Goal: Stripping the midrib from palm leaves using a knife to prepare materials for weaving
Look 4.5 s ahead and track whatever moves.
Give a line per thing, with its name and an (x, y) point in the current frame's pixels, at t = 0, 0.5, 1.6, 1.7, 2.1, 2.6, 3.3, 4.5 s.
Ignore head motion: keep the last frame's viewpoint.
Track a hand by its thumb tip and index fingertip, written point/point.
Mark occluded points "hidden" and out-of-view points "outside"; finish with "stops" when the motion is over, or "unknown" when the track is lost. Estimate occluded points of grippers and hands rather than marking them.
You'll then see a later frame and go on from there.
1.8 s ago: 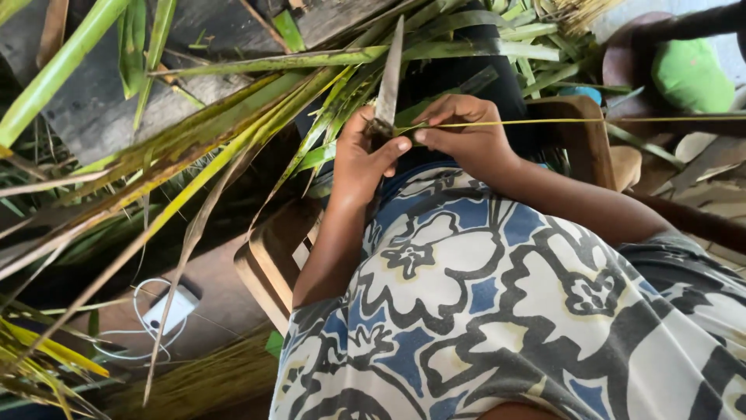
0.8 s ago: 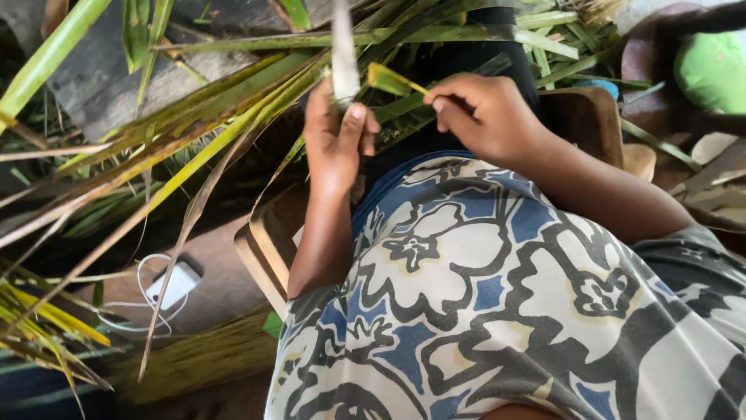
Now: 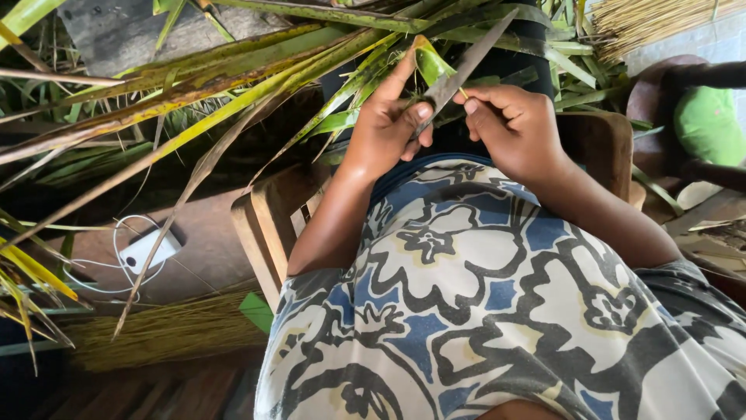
knife: (457, 77) (428, 41) (412, 49) (448, 57) (477, 90) (412, 48) (465, 76) (462, 69)
thin yellow palm midrib: (459, 90) (449, 88) (462, 83) (464, 81) (457, 84) (452, 79) (447, 73) (431, 74)
left hand: (429, 107)/(412, 44) (406, 94)/(403, 35) (401, 87)/(360, 17) (429, 108)/(402, 36) (443, 129)/(449, 79) (404, 89)/(387, 37) (440, 127)/(450, 76) (439, 113)/(451, 75)
right hand: (467, 103)/(456, 99) (467, 113)/(458, 104) (480, 94)/(469, 103) (478, 94)/(464, 102) (470, 103)/(457, 102) (471, 103)/(461, 98) (477, 110)/(471, 102) (481, 108)/(469, 94)

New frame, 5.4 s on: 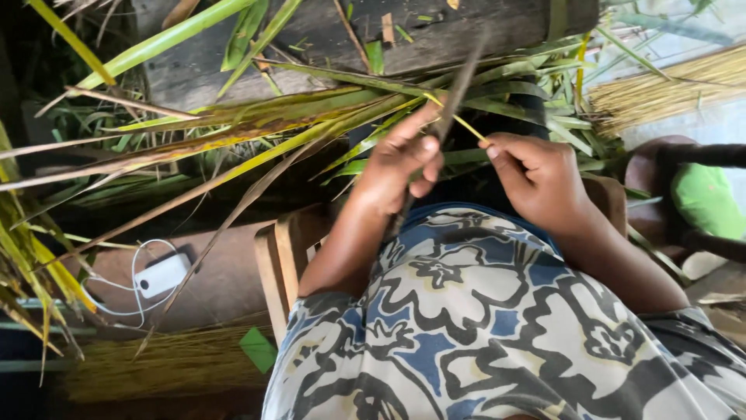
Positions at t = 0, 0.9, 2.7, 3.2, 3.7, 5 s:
knife: (449, 107) (408, 119) hidden outside outside hidden
thin yellow palm midrib: (466, 125) (449, 162) hidden hidden hidden hidden
left hand: (437, 145)/(441, 102) (409, 161)/(401, 146) outside outside outside (609, 11)/outside
right hand: (490, 150)/(484, 146) (486, 172)/(473, 165) (697, 56)/(671, 60) unknown

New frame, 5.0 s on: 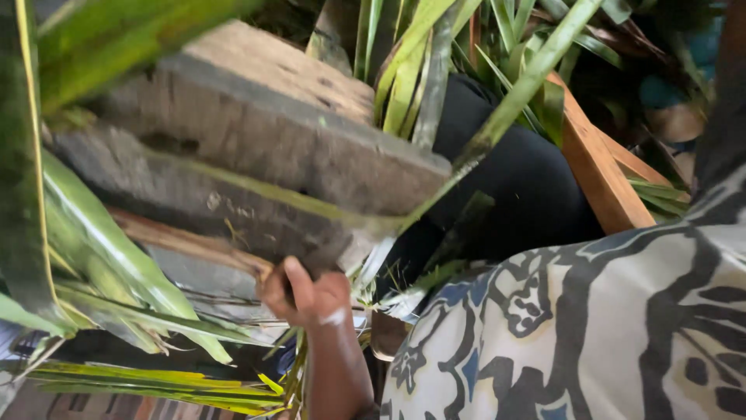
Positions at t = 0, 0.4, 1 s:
knife: hidden (324, 229) (301, 239)
left hand: (303, 278)/(289, 264) (300, 248)/(295, 242) (341, 263)/(327, 251)

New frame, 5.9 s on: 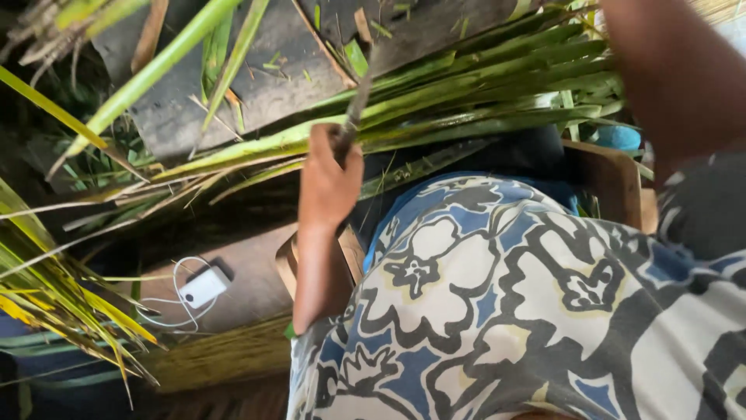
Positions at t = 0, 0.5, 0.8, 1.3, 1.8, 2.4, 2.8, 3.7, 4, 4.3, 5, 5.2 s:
knife: (356, 111) (364, 143) (360, 131) (447, 92) (349, 81) (441, 125) (442, 121) (457, 112) (442, 97) (412, 76) (313, 49) (341, 44)
long green palm leaf with midrib: hidden hidden hidden (248, 140) (210, 102) (195, 133) (212, 163) (345, 43) (355, 54) (375, 63) (351, 58) (325, 46)
left hand: (357, 148)/(341, 128) (366, 178)/(365, 168) (359, 165)/(360, 151) (426, 133)/(428, 90) (355, 120)/(353, 89) (419, 155)/(425, 105) (416, 160)/(427, 126) (416, 155)/(419, 125) (417, 142)/(413, 108) (403, 118)/(392, 80) (325, 78)/(302, 46) (354, 80)/(335, 52)

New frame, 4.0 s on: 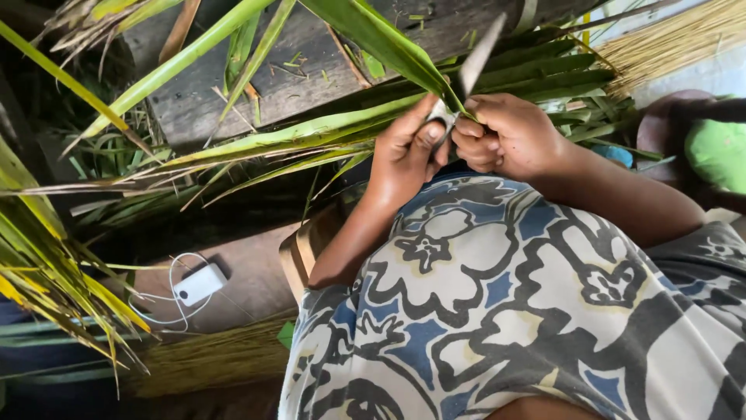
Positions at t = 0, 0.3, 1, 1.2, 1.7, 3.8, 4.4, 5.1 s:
knife: (462, 84) (435, 65) (345, 37) (370, 35) (371, 43) (44, 251) (208, 110) (267, 86)
long green palm leaf with midrib: (385, 41) (402, 51) (377, 49) (355, 37) (386, 54) (442, 10) outside (416, 48)
left hand: (435, 127)/(435, 93) (424, 104)/(416, 68) (354, 64)/(334, 35) (379, 68)/(363, 43) (374, 74)/(362, 48) (86, 256)/(58, 256) (224, 141)/(211, 116) (267, 108)/(258, 66)
right hand: (468, 107)/(477, 130) (462, 124)/(472, 142) (491, 116)/(511, 104) (434, 134)/(448, 56) (479, 107)/(486, 110) (657, 60)/(655, 53) (652, 32)/(642, 18) (639, 84)/(628, 76)

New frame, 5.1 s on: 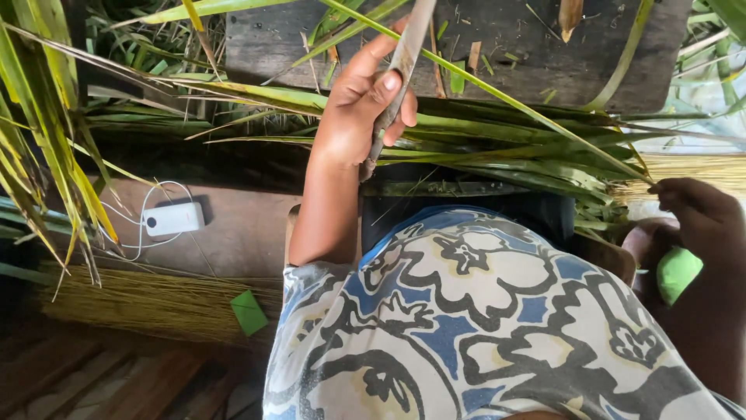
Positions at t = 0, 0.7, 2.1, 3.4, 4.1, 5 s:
knife: (404, 58) (538, 131) (544, 153) (391, 88) (545, 142) (409, 81)
long green palm leaf with midrib: (490, 90) (462, 64) (419, 71) (507, 131) (494, 92) (478, 109)
left hand: (395, 78)/(405, 38) (506, 157)/(524, 120) (501, 179)/(526, 144) (394, 85)/(379, 43) (513, 163)/(536, 129) (405, 99)/(396, 52)
right hand: (667, 198)/(660, 188) (537, 138)/(528, 122) (544, 152)/(543, 169) (584, 181)/(577, 190) (539, 148)/(534, 149) (553, 157)/(552, 147)

